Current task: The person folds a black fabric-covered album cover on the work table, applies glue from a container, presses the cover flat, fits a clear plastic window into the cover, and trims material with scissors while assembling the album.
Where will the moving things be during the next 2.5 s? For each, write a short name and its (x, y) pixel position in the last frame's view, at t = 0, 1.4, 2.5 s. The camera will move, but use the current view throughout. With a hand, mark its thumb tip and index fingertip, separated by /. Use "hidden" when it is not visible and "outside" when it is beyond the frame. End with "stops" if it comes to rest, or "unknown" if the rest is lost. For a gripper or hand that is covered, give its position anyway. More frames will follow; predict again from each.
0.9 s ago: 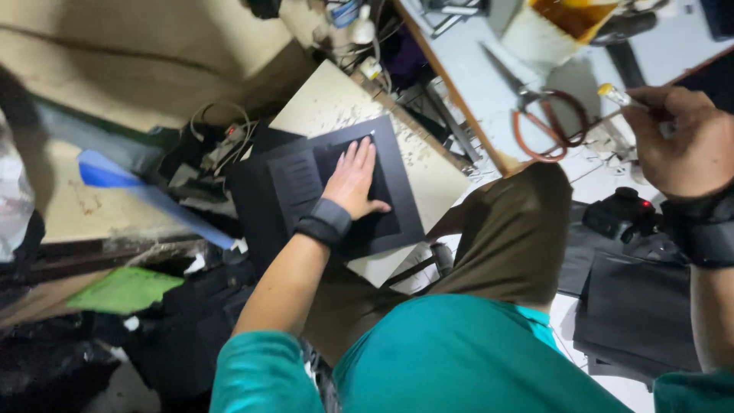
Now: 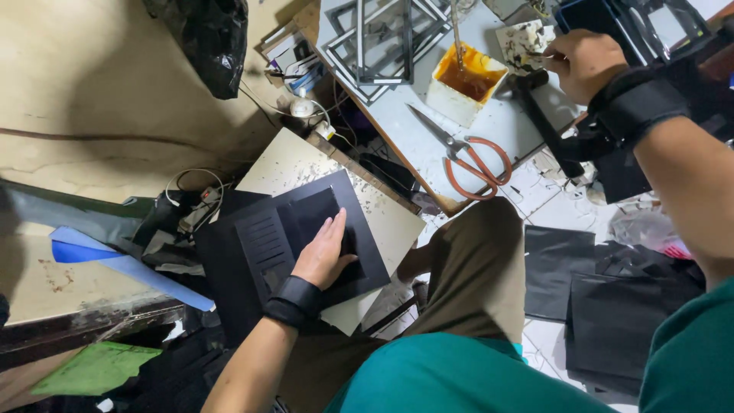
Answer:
black album cover with card slots: (294, 249) (313, 244) (330, 212)
left hand: (353, 258)/(342, 212) (277, 261)/(264, 234) (349, 231)/(354, 214)
right hand: (546, 60)/(548, 57) (388, 229)/(379, 210) (416, 237)/(408, 218)

